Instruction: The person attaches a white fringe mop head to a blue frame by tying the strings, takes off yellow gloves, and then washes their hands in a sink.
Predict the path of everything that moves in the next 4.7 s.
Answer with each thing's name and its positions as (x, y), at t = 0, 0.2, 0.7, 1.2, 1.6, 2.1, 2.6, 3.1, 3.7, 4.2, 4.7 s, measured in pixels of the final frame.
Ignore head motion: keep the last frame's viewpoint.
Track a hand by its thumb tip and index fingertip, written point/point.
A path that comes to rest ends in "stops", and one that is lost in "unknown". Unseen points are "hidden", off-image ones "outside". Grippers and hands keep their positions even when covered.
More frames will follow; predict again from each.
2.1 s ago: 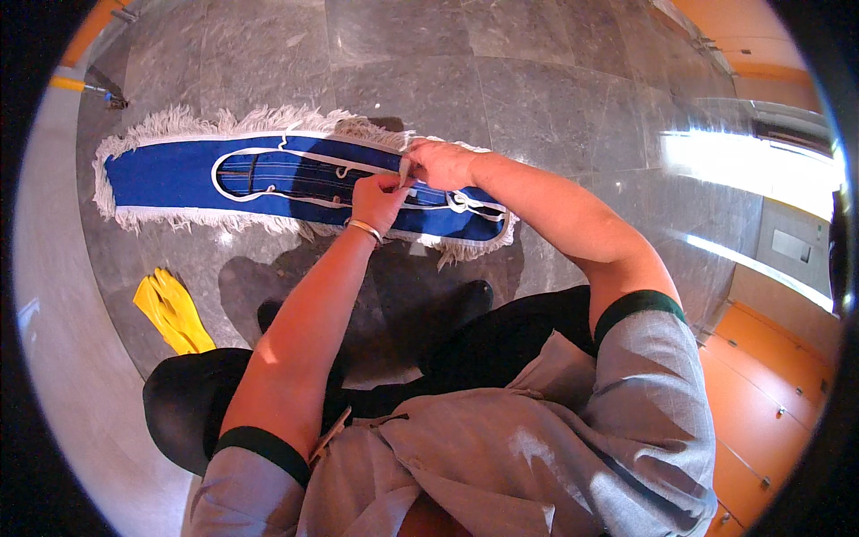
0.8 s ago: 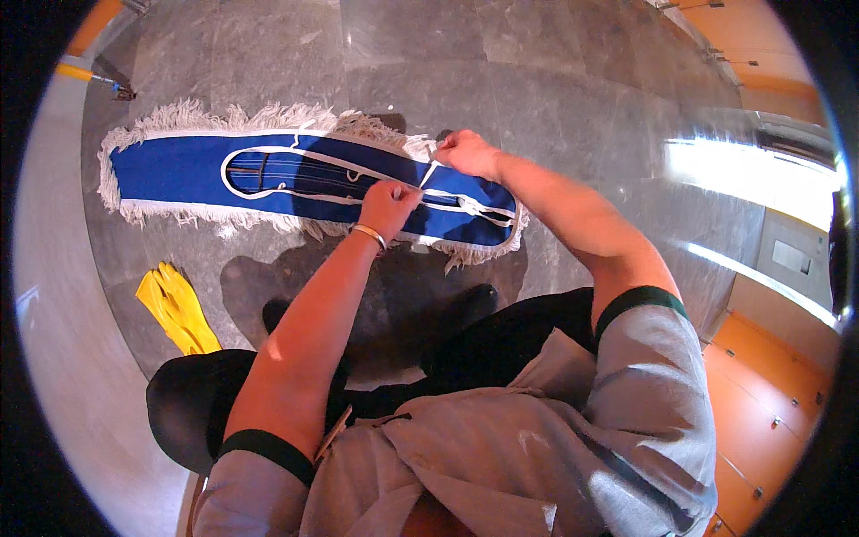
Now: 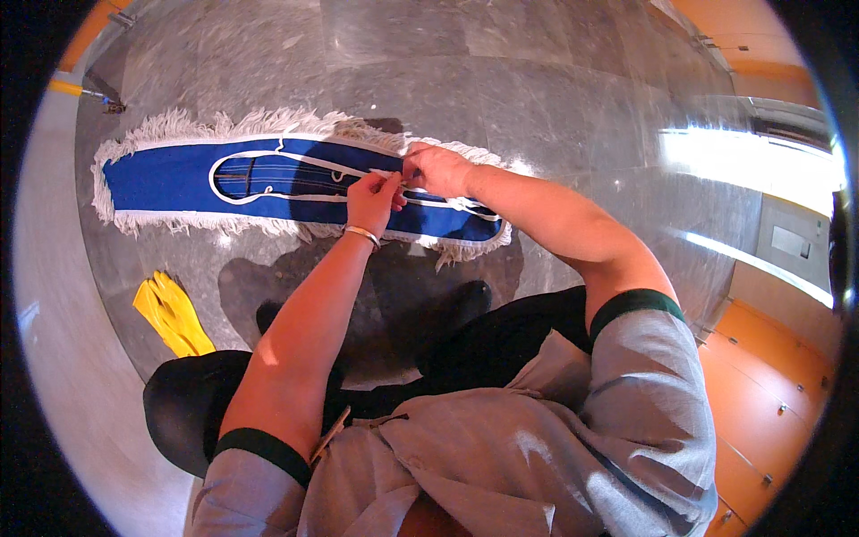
blue dust mop head with white fringe: (303, 181) (303, 181) (305, 179) (303, 180) (302, 180) (303, 180) (289, 181) (280, 178) stops
left hand: (397, 175)/(400, 182) (399, 180)/(403, 180) (401, 187)/(397, 178) (403, 191)/(398, 181) (403, 190)/(399, 181) (398, 186)/(392, 183) (352, 193)/(329, 188) (353, 201)/(331, 200) (327, 176)/(329, 177) (350, 178)/(348, 178) (347, 182)/(349, 188)
right hand: (415, 181)/(411, 178) (426, 186)/(422, 183) (403, 180)/(394, 176) (407, 184)/(398, 184) (409, 180)/(403, 183) (411, 182)/(407, 181) (376, 174)/(364, 166) (352, 173)/(355, 161) (360, 196)/(354, 192) (342, 176)/(341, 167) (368, 182)/(343, 177)

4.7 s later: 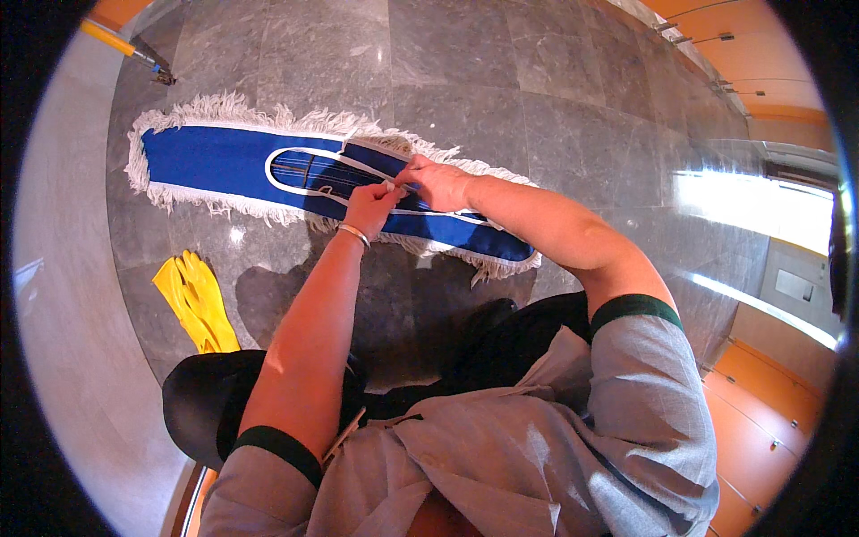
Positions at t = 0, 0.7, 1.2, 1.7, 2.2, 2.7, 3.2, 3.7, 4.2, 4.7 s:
left hand: (402, 192)/(401, 198) (392, 190)/(386, 190) (388, 188)/(383, 179) (391, 186)/(385, 184) (391, 196)/(381, 195) (393, 183)/(392, 193) (398, 183)/(397, 188) (392, 180)/(395, 187) (390, 191)/(388, 184) (391, 184)/(389, 182)
right hand: (421, 195)/(397, 186) (418, 191)/(393, 183) (398, 185)/(381, 178) (395, 185)/(387, 179) (405, 173)/(402, 166) (430, 182)/(424, 179) (396, 170)/(392, 168) (417, 176)/(414, 170) (404, 183)/(395, 178) (399, 184)/(390, 182)

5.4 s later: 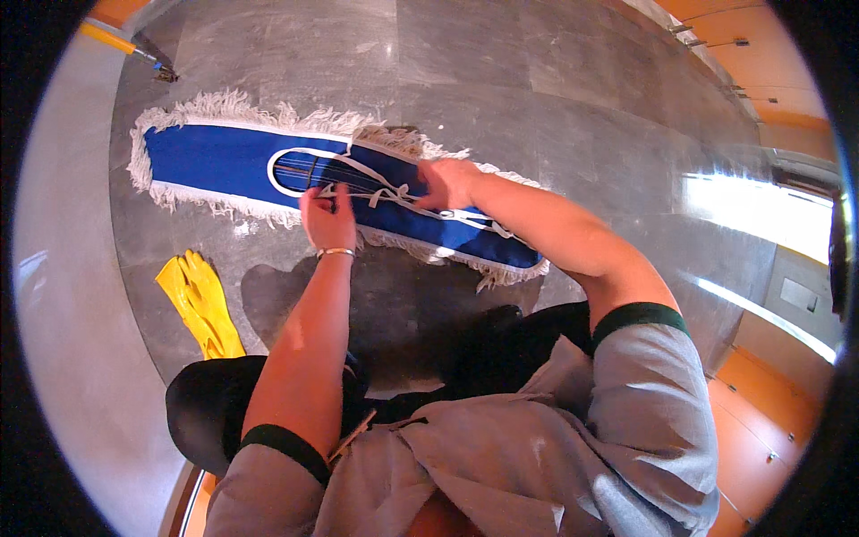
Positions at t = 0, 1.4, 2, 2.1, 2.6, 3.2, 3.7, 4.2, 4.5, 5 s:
blue dust mop head with white fringe: (344, 179) (364, 191) stops
left hand: (343, 190)/(321, 191) (418, 209)/(406, 206) (425, 208)/(427, 204) (422, 207)/(422, 207) (413, 203)/(405, 195) (418, 218)/(409, 221) (415, 195)/(414, 200) (417, 197)/(414, 206) (417, 195)/(416, 202) (415, 200)/(416, 193)
right hand: (425, 191)/(426, 183) (450, 195)/(451, 188) (432, 209)/(434, 216) (436, 180)/(430, 188) (418, 197)/(418, 193) (427, 186)/(432, 183) (433, 197)/(435, 197) (425, 195)/(415, 189) (438, 197)/(432, 189) (432, 199)/(421, 191)

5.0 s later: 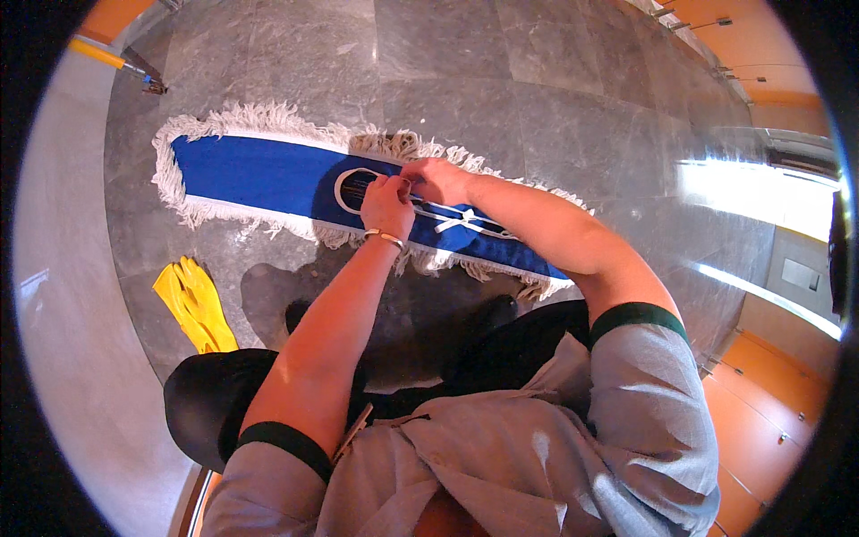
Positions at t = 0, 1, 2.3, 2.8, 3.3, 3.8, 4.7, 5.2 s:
pair of yellow rubber gloves: (193, 305) (193, 305) (186, 292) (131, 172) (281, 228) outside hidden hidden
left hand: (400, 195)/(400, 188) (408, 210)/(407, 206) (193, 311)/(195, 310) (130, 285)/(157, 274) (284, 315)/(277, 289) outside unknown
right hand: (416, 193)/(405, 186) (415, 195)/(418, 187) (472, 152)/(466, 142) (599, 264)/(586, 258) (626, 365)/(611, 356) outside/(505, 526) unknown

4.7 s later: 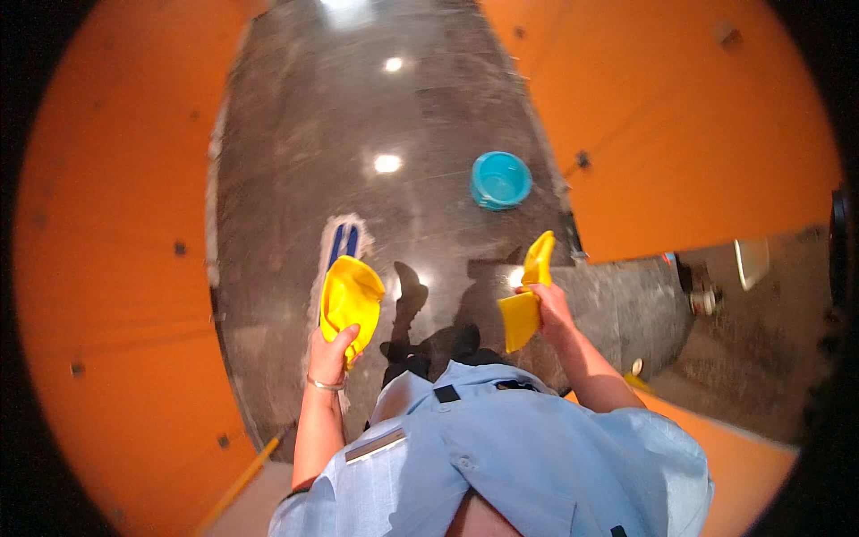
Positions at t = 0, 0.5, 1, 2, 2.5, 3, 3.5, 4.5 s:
pair of yellow rubber gloves: (350, 303) (562, 321) (592, 342) (680, 322) (721, 324) (724, 295) (724, 274) (690, 235)
left hand: (357, 329)/(357, 318) (505, 340)/(517, 326) (548, 352)/(546, 340) (669, 303)/(674, 296) (714, 327)/(724, 322) (722, 291)/(727, 284) (725, 276)/(724, 266) (633, 325)/(620, 324)
right hand: (533, 286)/(525, 279) (570, 314)/(561, 301) (575, 358)/(577, 339) (689, 348)/(684, 341) (718, 331)/(712, 325) (726, 312)/(722, 303) (728, 287)/(725, 278) (694, 248)/(690, 247)

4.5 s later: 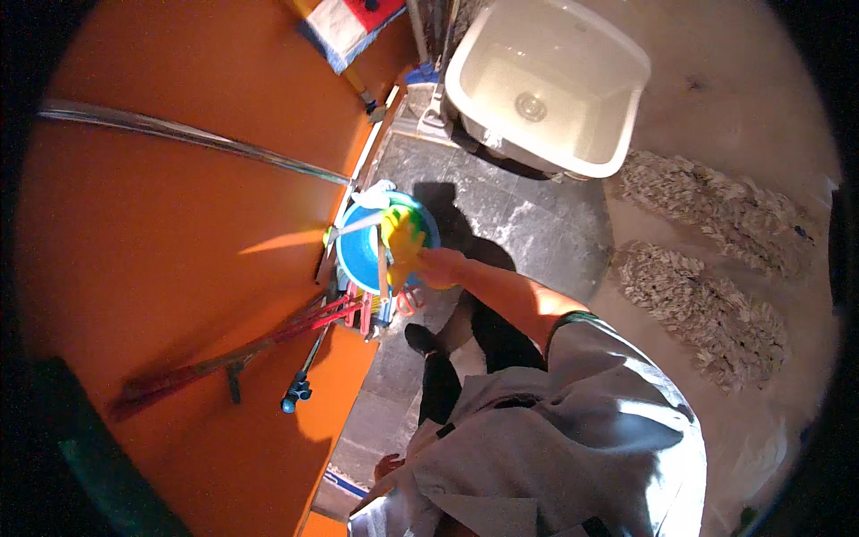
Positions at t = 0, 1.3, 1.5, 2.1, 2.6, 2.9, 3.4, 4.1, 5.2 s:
pair of yellow rubber gloves: (405, 248) (433, 238) (446, 235) stops
round metal drain stopper: (530, 106) (530, 106) (530, 106) (530, 106) (530, 106) (525, 105) (530, 107) outside outside
left hand: (402, 459)/(399, 452) (405, 443)/(402, 438) (402, 397)/(394, 390) (458, 99)/(429, 83) (466, 70)/(443, 82) stops
right hand: (418, 281)/(422, 265) (457, 263)/(452, 250) (499, 253)/(493, 238) (567, 151)/(563, 141) (539, 124)/(541, 123) (522, 119)/(526, 119) (524, 121)/(528, 117) (601, 10)/(605, 11) (494, 165)/(489, 166)

